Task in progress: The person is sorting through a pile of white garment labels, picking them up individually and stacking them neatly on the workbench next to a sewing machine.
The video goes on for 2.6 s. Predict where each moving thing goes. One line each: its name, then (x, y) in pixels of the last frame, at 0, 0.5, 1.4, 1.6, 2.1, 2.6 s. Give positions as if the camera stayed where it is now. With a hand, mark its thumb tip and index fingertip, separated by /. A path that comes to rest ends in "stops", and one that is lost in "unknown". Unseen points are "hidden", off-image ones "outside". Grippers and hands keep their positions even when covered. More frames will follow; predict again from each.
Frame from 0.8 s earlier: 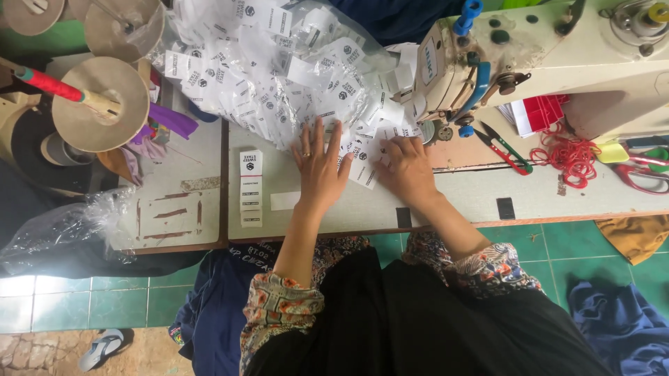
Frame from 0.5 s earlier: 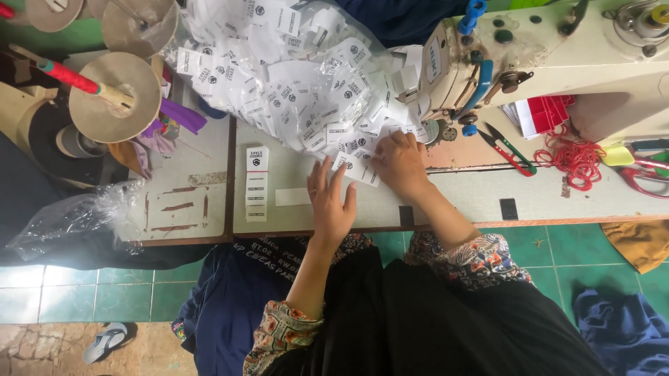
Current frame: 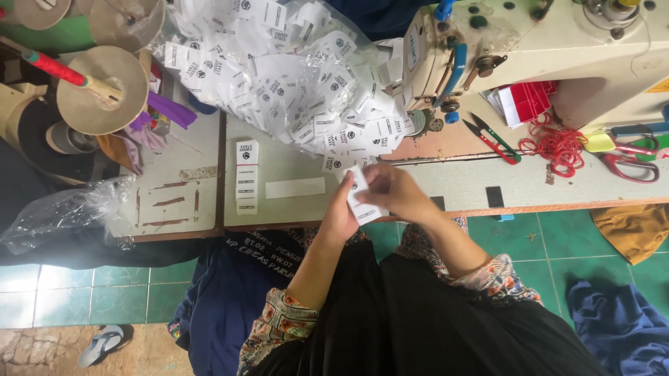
white garment label stack: (363, 197) (341, 195) (365, 190) (366, 192) (354, 193) (345, 197)
white garment label: hidden (358, 141) (367, 180) (364, 186) hidden hidden
left hand: (349, 175)/(370, 167) (338, 178)/(344, 166) (326, 162)/(359, 149) (331, 169)/(370, 157) (353, 169)/(358, 162) (323, 174)/(336, 176)
right hand: (352, 198)/(361, 186) (365, 139)/(366, 132) (362, 178)/(367, 153) (361, 186)/(365, 159) (350, 192)/(359, 158) (372, 141)/(371, 133)

